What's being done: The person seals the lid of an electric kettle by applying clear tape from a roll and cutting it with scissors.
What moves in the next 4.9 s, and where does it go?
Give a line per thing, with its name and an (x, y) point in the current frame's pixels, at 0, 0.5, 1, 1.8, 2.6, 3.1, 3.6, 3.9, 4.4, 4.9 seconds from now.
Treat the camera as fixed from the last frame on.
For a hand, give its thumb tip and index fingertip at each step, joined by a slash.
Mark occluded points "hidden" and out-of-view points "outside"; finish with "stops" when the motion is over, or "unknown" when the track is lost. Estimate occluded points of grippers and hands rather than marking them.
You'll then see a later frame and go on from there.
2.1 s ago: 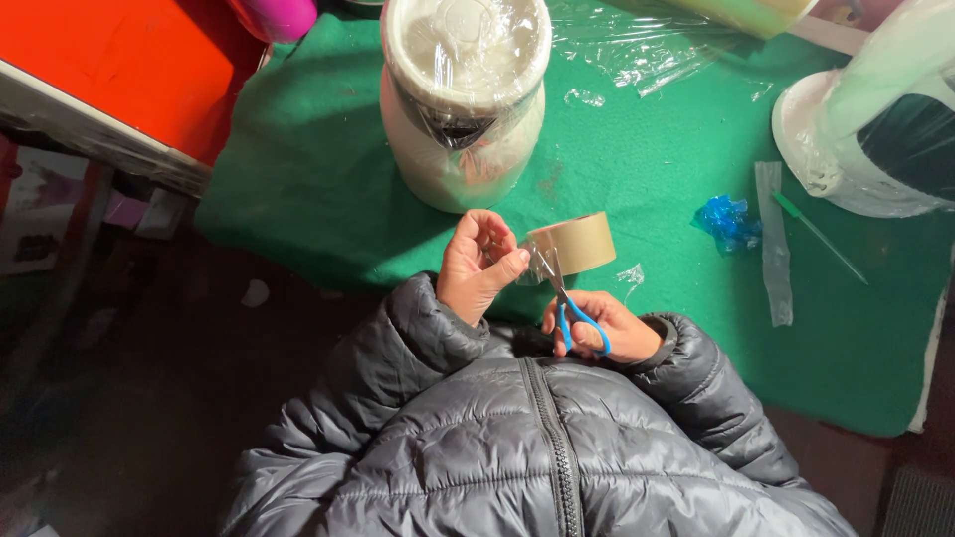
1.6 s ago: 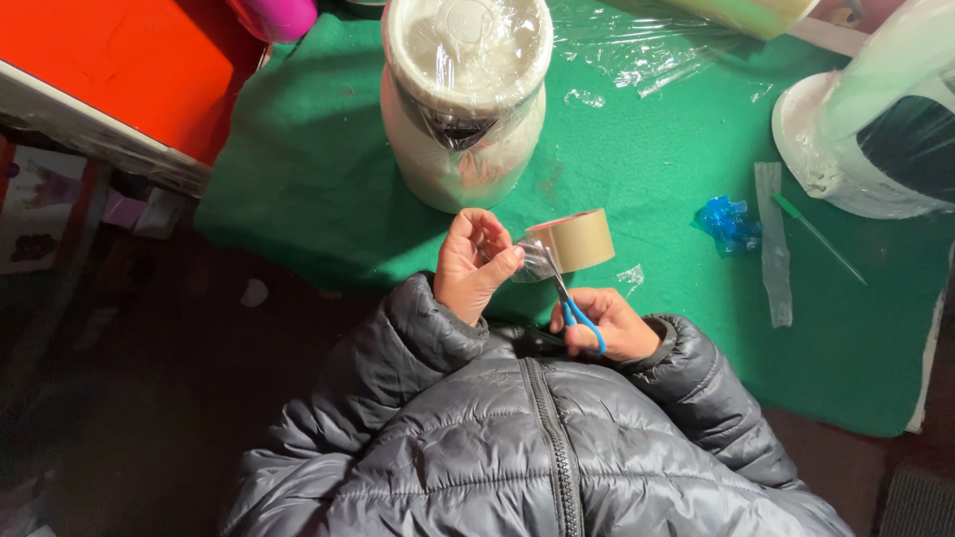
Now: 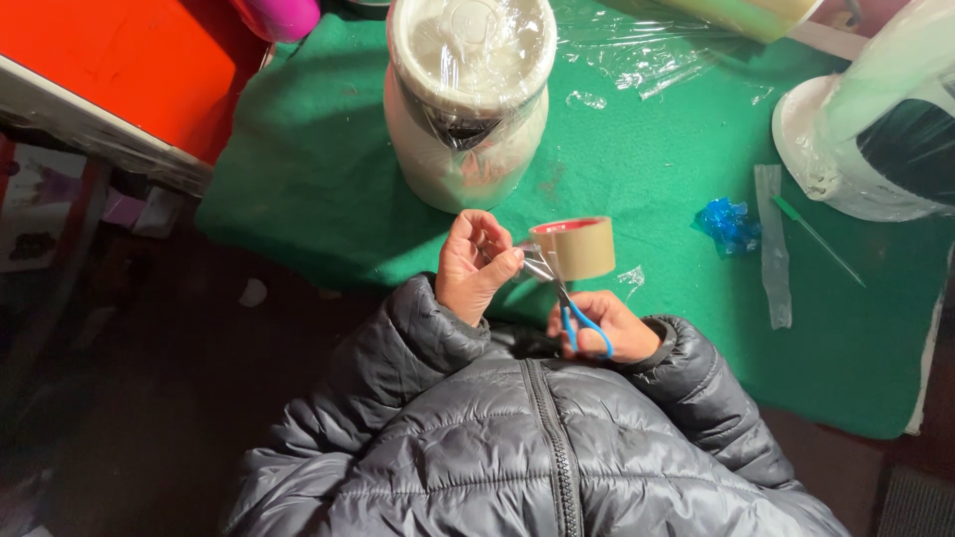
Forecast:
roll of clear tape: (575, 248) (582, 254) (579, 273) (580, 269) (576, 253) (571, 242) (592, 244) (578, 230) (575, 237) (574, 251)
blue-handled scissors: (564, 294) (568, 299) (563, 310) (559, 311) (567, 314) (568, 304) (588, 301) (630, 287) (587, 290) (580, 301)
left hand: (518, 257)/(497, 233) (526, 265)/(509, 237) (516, 254)/(502, 231) (514, 251)/(499, 231) (509, 245)/(495, 230) (509, 244)/(496, 229) (512, 239)/(498, 226) (506, 234)/(495, 219) (528, 252)/(506, 224) (526, 254)/(507, 223)
right hand: (574, 339)/(560, 332) (604, 333)/(549, 335) (588, 360)/(539, 334) (577, 366)/(543, 335) (563, 367)/(548, 309) (568, 320)/(564, 273) (624, 345)/(559, 334) (705, 296)/(617, 335) (619, 318)/(572, 319) (604, 329)/(573, 339)

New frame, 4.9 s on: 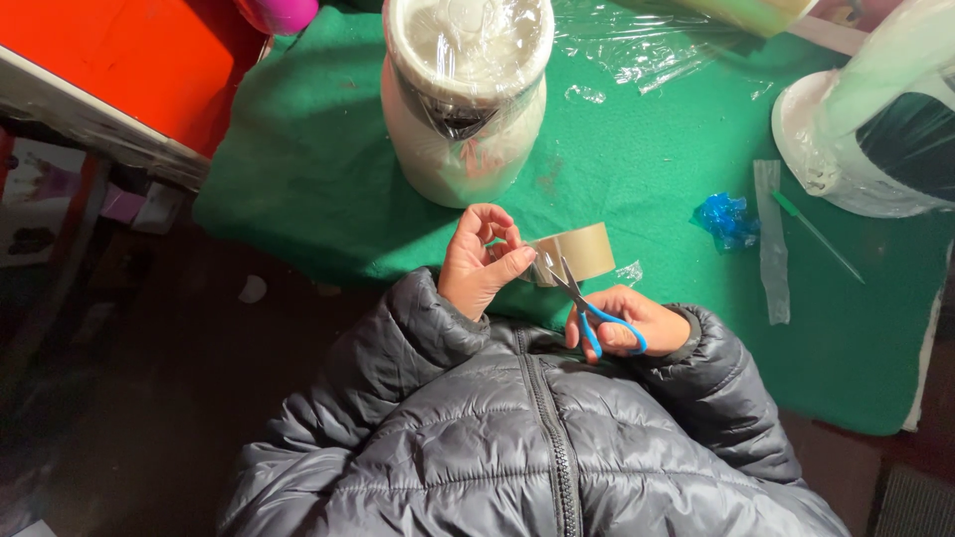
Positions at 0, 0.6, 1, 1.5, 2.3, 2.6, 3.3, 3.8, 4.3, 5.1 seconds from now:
roll of clear tape: (575, 254) (582, 260) (582, 258) (586, 261) (601, 253) (601, 253) (665, 240) (673, 236) (648, 275) (648, 275)
blue-handled scissors: (580, 303) (571, 294) (573, 298) (570, 293) (574, 295) (591, 283) (627, 290) (606, 249) (572, 259) (560, 268)
cut piece of clear tape: hidden hidden hidden hidden (539, 269) (531, 265) (526, 265) (513, 270) (491, 263) (523, 227)
left hand: (527, 256)/(507, 225) (537, 270)/(519, 233) (536, 270)/(518, 232) (541, 278)/(525, 238) (535, 271)/(518, 233) (520, 258)/(501, 222) (513, 260)/(493, 221) (504, 263)/(482, 224) (488, 259)/(460, 218) (504, 241)/(461, 190)
right hand: (605, 332)/(574, 341) (587, 320)/(551, 325) (580, 328)/(563, 328) (588, 332)/(552, 326) (593, 335)/(562, 328) (616, 326)/(563, 312) (603, 326)/(608, 287) (588, 279)/(613, 224) (590, 301)/(598, 281) (543, 240)/(537, 232)

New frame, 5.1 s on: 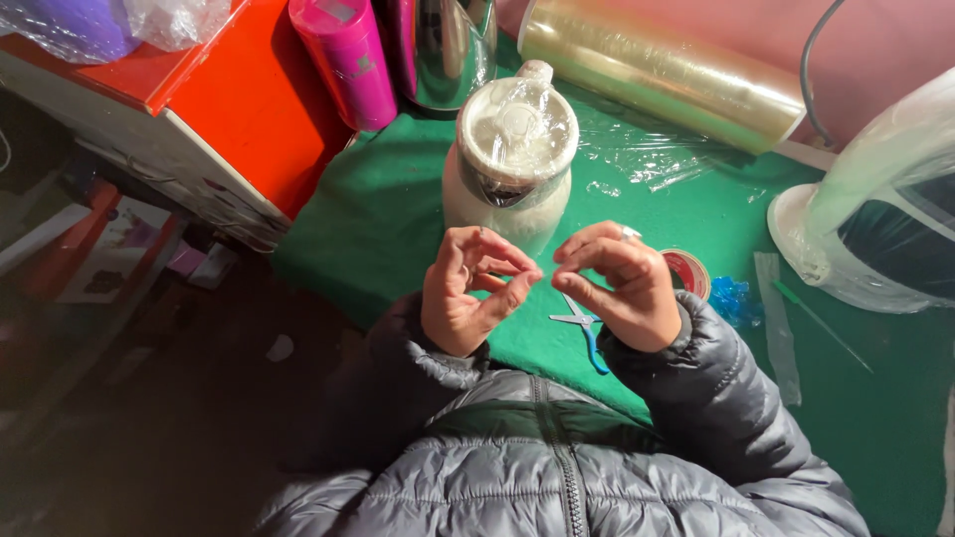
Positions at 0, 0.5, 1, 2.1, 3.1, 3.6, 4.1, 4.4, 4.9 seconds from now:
cut piece of clear tape: (546, 276) (609, 123) (508, 92) (498, 107) (494, 93) stops
left hand: (530, 286)/(499, 243) (504, 209)/(449, 122) (522, 194)/(479, 106) (509, 180)/(483, 110) (529, 174)/(483, 113) (539, 184)/(491, 108) (551, 189)/(495, 102) (561, 197)/(506, 98) (566, 201)/(511, 95)
right hand: (562, 288)/(558, 280) (629, 149)/(636, 117) (522, 107)/(530, 89) (517, 113)/(515, 98) (501, 93)/(507, 78) stops

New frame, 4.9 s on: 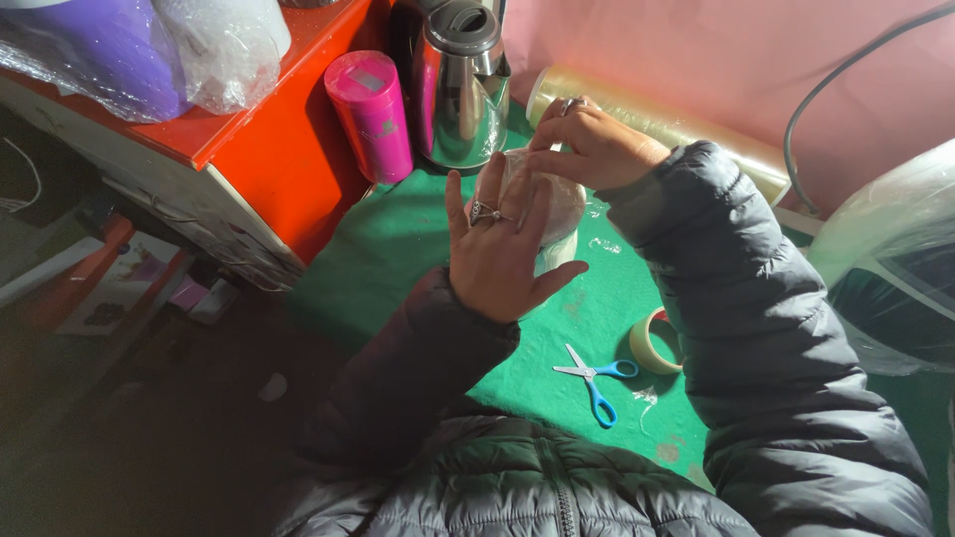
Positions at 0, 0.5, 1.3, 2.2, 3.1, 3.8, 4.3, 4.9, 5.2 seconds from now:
left hand: (585, 265)/(540, 173) (580, 268)/(538, 172) (582, 266)/(544, 174) (576, 270)/(546, 178) (557, 279)/(490, 146) (553, 294)/(487, 151) (552, 298)/(480, 157) (500, 279)/(484, 196) (495, 264)/(494, 214)
right hand: (533, 167)/(536, 156) (533, 168)/(537, 156) (539, 170)/(537, 160) (577, 149)/(566, 139) (551, 229)/(547, 192) (533, 236)/(512, 177) (538, 232)/(515, 187) (574, 237)/(571, 189) (554, 264)/(553, 227)

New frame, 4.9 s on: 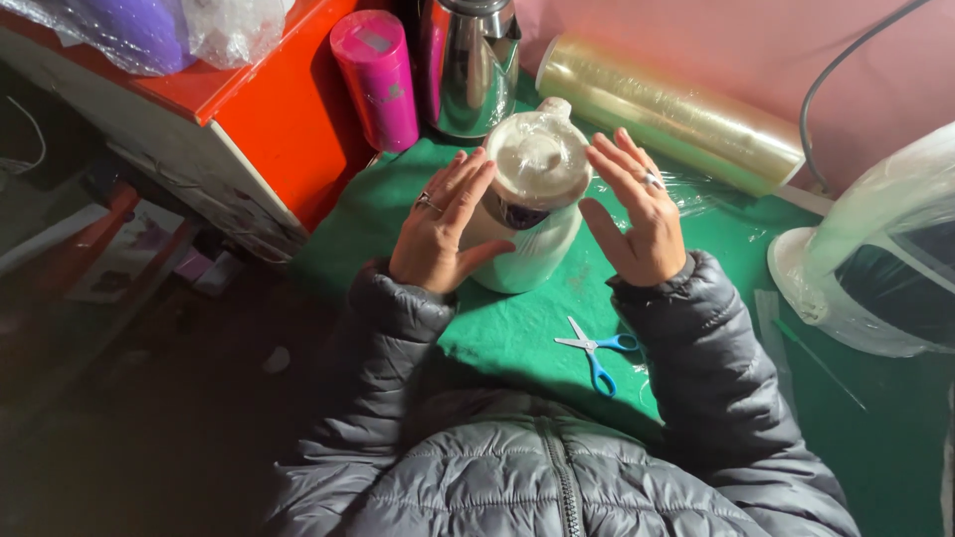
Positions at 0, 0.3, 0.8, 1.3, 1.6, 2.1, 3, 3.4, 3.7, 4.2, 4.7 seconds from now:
roll of clear tape: (661, 320) (661, 320) (661, 320) (661, 320) (680, 311) (635, 306) (551, 338) (544, 338) (555, 339) (560, 342) (562, 344)
left hand: (509, 251)/(493, 164) (503, 236)/(503, 183) (516, 237)/(498, 178) (523, 240)/(486, 188) (499, 302)/(481, 293) (534, 354)/(521, 326) (515, 346)/(529, 315) (495, 318)/(532, 330) (534, 353)/(519, 312) (543, 356)/(535, 338) (542, 361)/(539, 350)
right hand: (586, 208)/(584, 157) (564, 237)/(565, 198) (564, 240)/(572, 189) (621, 252)/(641, 205) (672, 332)/(681, 305) (640, 353)/(651, 334) (575, 390)/(579, 310) (569, 375)/(569, 353) (566, 379)/(572, 363) (565, 384)/(569, 369) (565, 387)/(569, 373)

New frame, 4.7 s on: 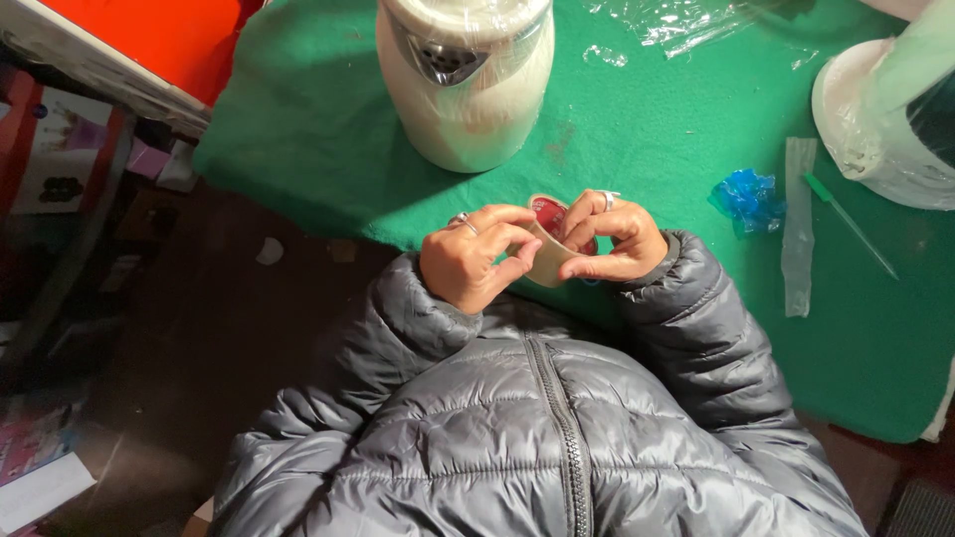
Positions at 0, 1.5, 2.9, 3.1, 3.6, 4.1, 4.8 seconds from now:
roll of clear tape: (551, 240) (543, 223) stops
left hand: (534, 252)/(529, 241) (534, 251)/(540, 234) (536, 248)/(537, 230) (531, 239)/(535, 224) (526, 230)/(524, 217) (523, 226)/(525, 210) (527, 245)/(528, 216)
right hand: (566, 275)/(570, 257) (559, 263)/(550, 240) (549, 271)/(534, 208) (549, 271)/(533, 209) (553, 271)/(532, 219) (555, 262)/(536, 211) (562, 252)/(542, 208)

